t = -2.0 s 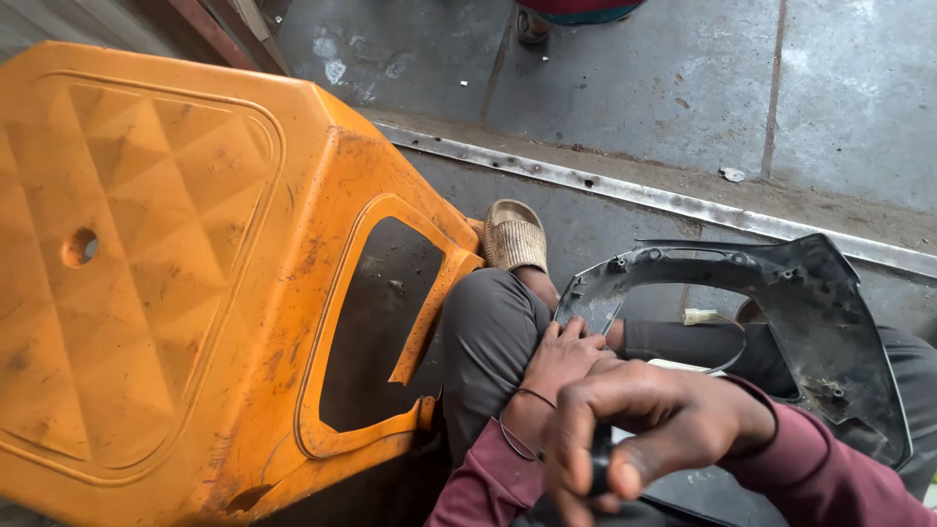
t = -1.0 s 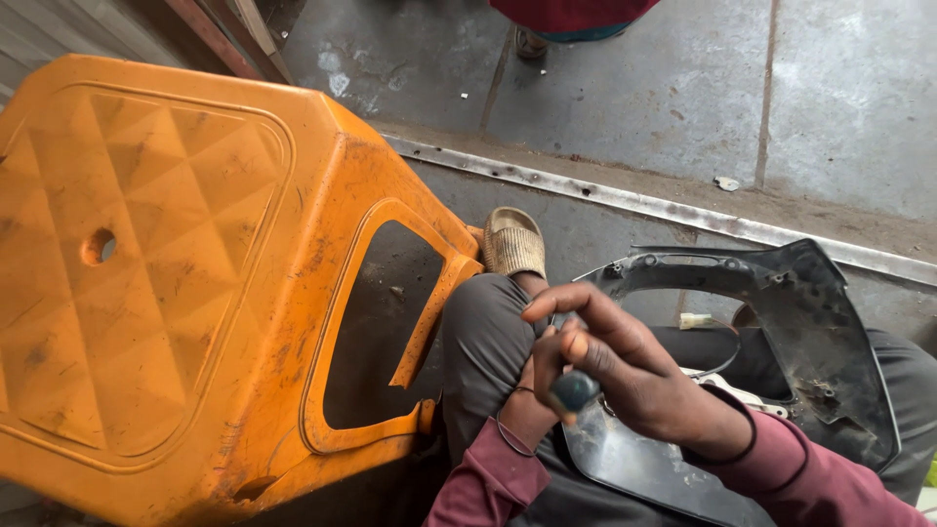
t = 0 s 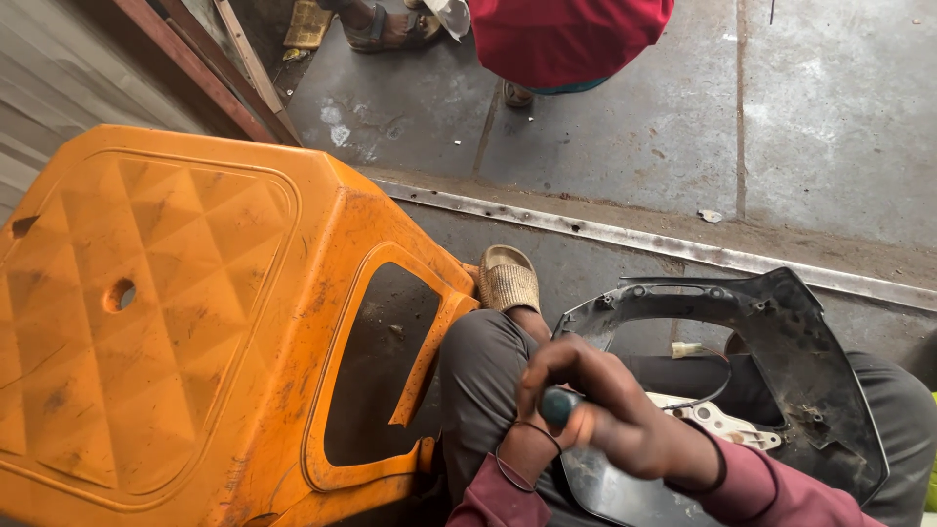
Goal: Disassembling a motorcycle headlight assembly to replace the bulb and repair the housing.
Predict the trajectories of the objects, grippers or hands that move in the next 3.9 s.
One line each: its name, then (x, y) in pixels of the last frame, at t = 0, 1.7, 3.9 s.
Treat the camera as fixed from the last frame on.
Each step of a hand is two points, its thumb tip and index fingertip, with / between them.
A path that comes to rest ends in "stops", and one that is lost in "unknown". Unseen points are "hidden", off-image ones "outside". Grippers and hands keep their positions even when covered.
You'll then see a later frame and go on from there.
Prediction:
green-handled long screwdriver: (558, 405) (534, 445) (525, 434)
white lamp unit with clear lens: (703, 420) (690, 418) (727, 436)
left hand: (571, 390)/(580, 370) (609, 487)/(599, 470) (541, 412)/(522, 420)
right hand: (580, 421)/(535, 388) (565, 450)/(525, 438) (559, 429)/(511, 410)

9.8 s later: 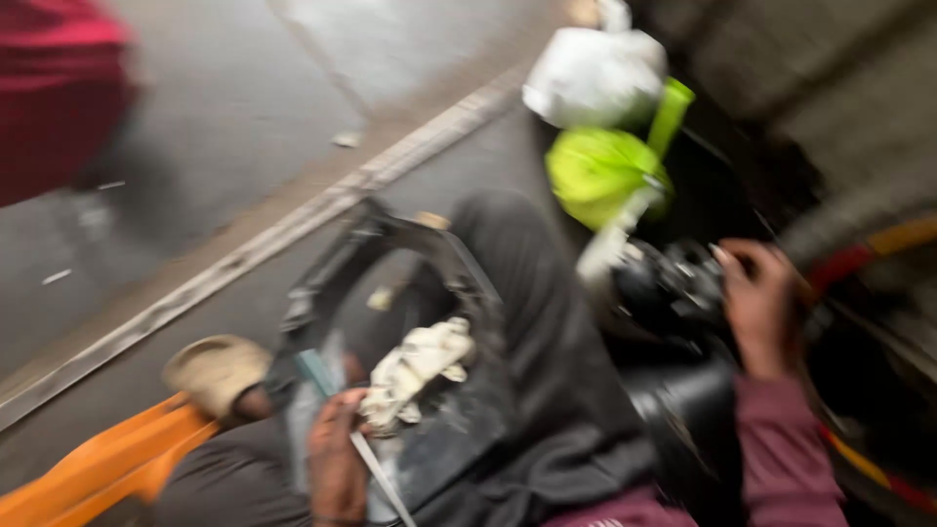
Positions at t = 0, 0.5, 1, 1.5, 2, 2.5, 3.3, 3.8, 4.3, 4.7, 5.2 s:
green-handled long screwdriver: (359, 439) (353, 443) (369, 456) (388, 456) (383, 394) (586, 295) (574, 336) (606, 404) (490, 436) stops
white lamp unit with clear lens: (416, 372) (418, 381) (427, 384) (435, 374) (416, 363) (451, 357) (333, 369) (336, 372) (357, 364) (358, 381) (319, 374)
black plastic headlight cowl: (398, 366) (390, 363) (399, 370) (437, 348) (409, 341) stops
left hand: (350, 397)/(366, 395) (347, 409)/(359, 405) (360, 411)/(365, 399) (334, 401)/(340, 379) (346, 402)/(358, 375) (455, 380)/(440, 323) (288, 372)/(321, 327) (286, 377)/(333, 331) (322, 363)/(349, 321) (330, 366)/(362, 323) (281, 373)/(326, 326)
right hand: (719, 255)/(728, 253) (738, 326)/(746, 320) (732, 326)/(738, 323) (609, 374)/(601, 375) (467, 482)/(457, 459) (572, 374)/(577, 362) (579, 380)/(576, 364) (609, 434)/(619, 416) (438, 422)/(415, 368) (374, 470)/(354, 377) (354, 498)/(333, 411)

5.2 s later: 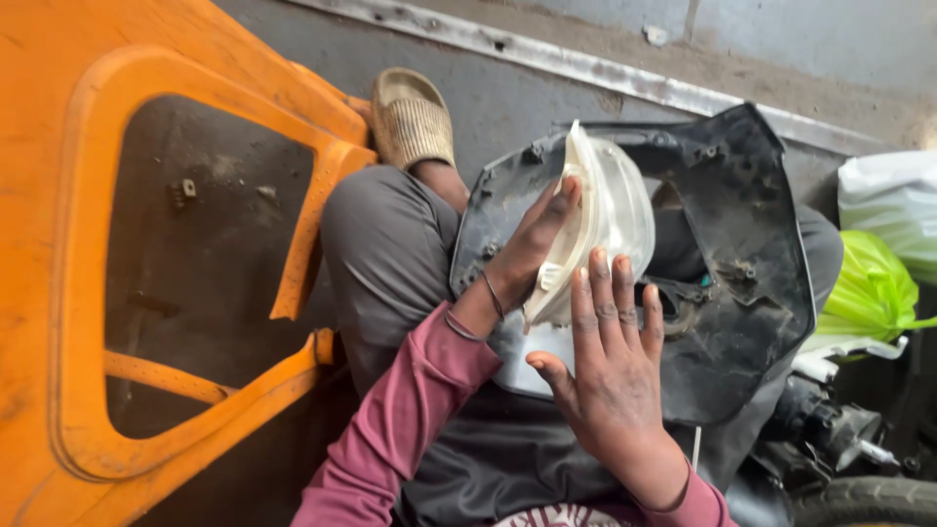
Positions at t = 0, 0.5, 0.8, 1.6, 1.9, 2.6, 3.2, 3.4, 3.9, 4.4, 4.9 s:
white lamp unit with clear lens: (600, 222) (589, 269) (603, 231) (569, 219) (570, 212) (593, 232) (553, 190) (549, 192) (528, 187) stops
left hand: (568, 182)/(605, 179) (609, 242)/(630, 200) (612, 223)/(618, 196) (556, 178)/(560, 171) (565, 178)/(556, 167) (588, 201)/(600, 192) (536, 156)/(535, 148) (523, 147)/(531, 143) (485, 139)/(506, 119) (499, 140)/(514, 134) (511, 147)/(519, 142)
right hand: (527, 354)/(588, 269) (582, 276)/(642, 193) (573, 291)/(630, 213) (549, 329)/(576, 281) (524, 338)/(567, 267) (551, 305)/(616, 206) (708, 313)/(711, 282) (664, 308)/(646, 274) (616, 320)/(605, 310) (612, 321)/(614, 311) (628, 321)/(618, 303)

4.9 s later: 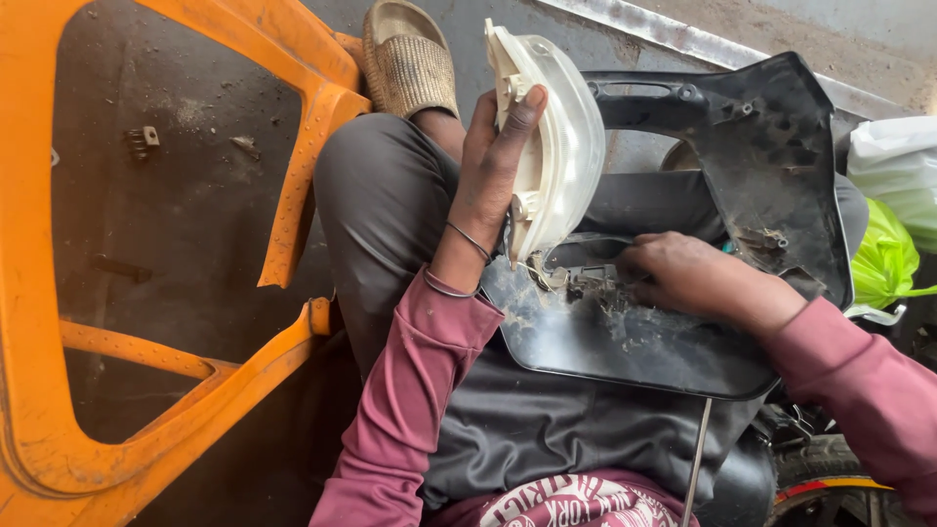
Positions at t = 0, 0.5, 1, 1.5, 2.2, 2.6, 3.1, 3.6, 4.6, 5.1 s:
white lamp unit with clear lens: (553, 143) (549, 146) (551, 147) (548, 151) (549, 163) (553, 167) (560, 166) (551, 166) stops
left hand: (534, 96)/(534, 88) (537, 101)/(534, 94) (540, 103)/(535, 96) (550, 108)/(535, 94) (552, 118)/(539, 93) (556, 120)/(541, 93) (496, 104)/(561, 107) (489, 97)/(556, 97) (498, 99)/(561, 107) (507, 99)/(563, 95)
right hand: (635, 293)/(624, 273) (634, 297)/(634, 291) (658, 268)/(637, 254) (621, 290)/(616, 278) (634, 282)/(636, 284) (638, 279)/(637, 276) (546, 300)/(547, 272) (556, 267)/(555, 252) (546, 296)/(531, 275) (546, 307)/(550, 293)

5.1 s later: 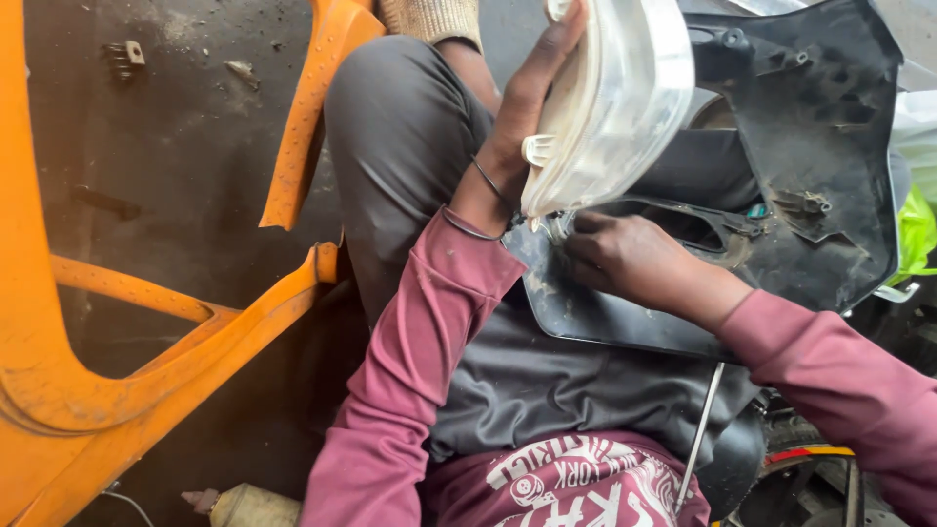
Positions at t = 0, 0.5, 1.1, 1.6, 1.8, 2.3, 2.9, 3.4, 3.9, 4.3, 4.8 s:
white lamp unit with clear lens: (609, 100) (621, 109) (622, 108) (620, 115) (616, 120) (617, 121) (614, 127) (608, 144) (597, 138) (644, 137) (618, 148)
left hand: (572, 20)/(626, 26) (579, 24)/(638, 34) (587, 31)/(643, 39) (590, 40)/(637, 38) (596, 41)/(638, 39) (607, 44)/(643, 47) (617, 57)/(641, 59) (620, 72)/(638, 84) (587, 115)/(607, 88) (656, 68)/(664, 63) (598, 88)/(631, 121)
right hand: (574, 268)/(579, 254) (704, 234)/(699, 230) (727, 247)/(719, 227) (738, 279)/(716, 267) (732, 272)/(720, 258) (787, 259)/(775, 224) (735, 264)/(728, 250) (709, 251)/(710, 243) (730, 196)/(737, 169) (754, 150)/(728, 147) (655, 166)/(619, 151)

